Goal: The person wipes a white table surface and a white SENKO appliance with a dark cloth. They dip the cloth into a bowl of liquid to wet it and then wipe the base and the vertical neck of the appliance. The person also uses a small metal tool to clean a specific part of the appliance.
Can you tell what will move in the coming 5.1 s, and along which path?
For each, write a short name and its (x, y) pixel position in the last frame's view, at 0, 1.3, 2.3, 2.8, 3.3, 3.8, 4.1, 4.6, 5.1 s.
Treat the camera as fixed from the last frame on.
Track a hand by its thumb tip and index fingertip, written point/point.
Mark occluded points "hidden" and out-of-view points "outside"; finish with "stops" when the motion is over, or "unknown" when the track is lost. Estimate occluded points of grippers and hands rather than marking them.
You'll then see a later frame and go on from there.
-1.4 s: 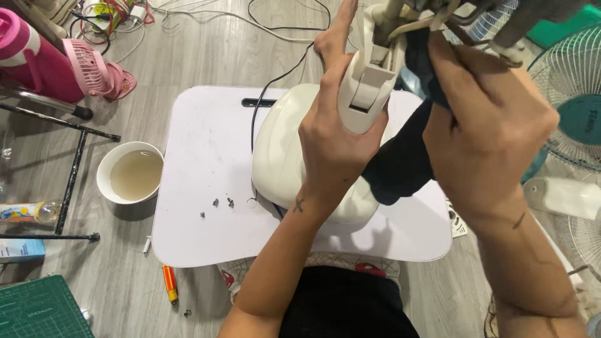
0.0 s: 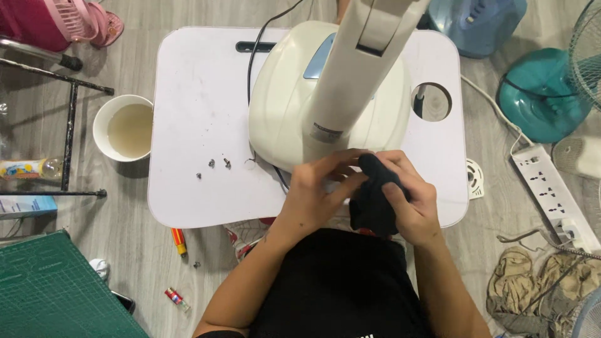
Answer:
dark cloth: (376, 194) (367, 192) (391, 199) (384, 196) (384, 166) (415, 140) (506, 28) outside (535, 14)
white SENKO fan body: (336, 94) (336, 94) (336, 94) (336, 94) (336, 94) (336, 94) (336, 94) (345, 81) (341, 69)
left hand: (365, 175)/(363, 150) (368, 184)/(376, 174) (383, 179)/(412, 166) (399, 179)/(405, 165) (405, 147)/(418, 133) (418, 133)/(428, 99) (406, 102)/(339, 8) (393, 82)/(368, 10) (391, 53)/outside
right hand: (382, 182)/(368, 157) (371, 197)/(374, 181) (406, 189)/(412, 148) (402, 179)/(414, 159) (386, 181)/(426, 131) (417, 150)/(427, 118) (541, 55)/outside (517, 11)/outside outside

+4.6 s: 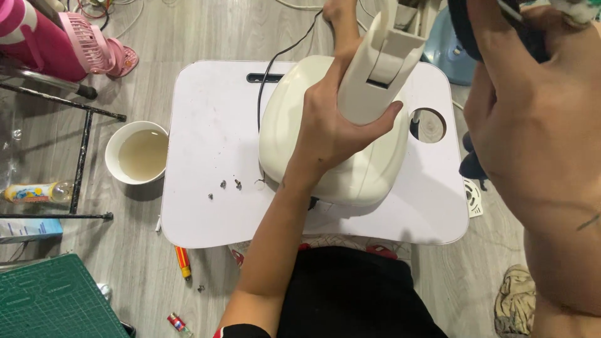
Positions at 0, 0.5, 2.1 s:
dark cloth: (470, 38) (519, 51) hidden
white SENKO fan body: (352, 108) (347, 97) (338, 80)
left hand: (396, 108)/(372, 48) (392, 82)/(364, 14) (380, 59)/outside
right hand: (502, 49)/outside (521, 28)/outside unknown

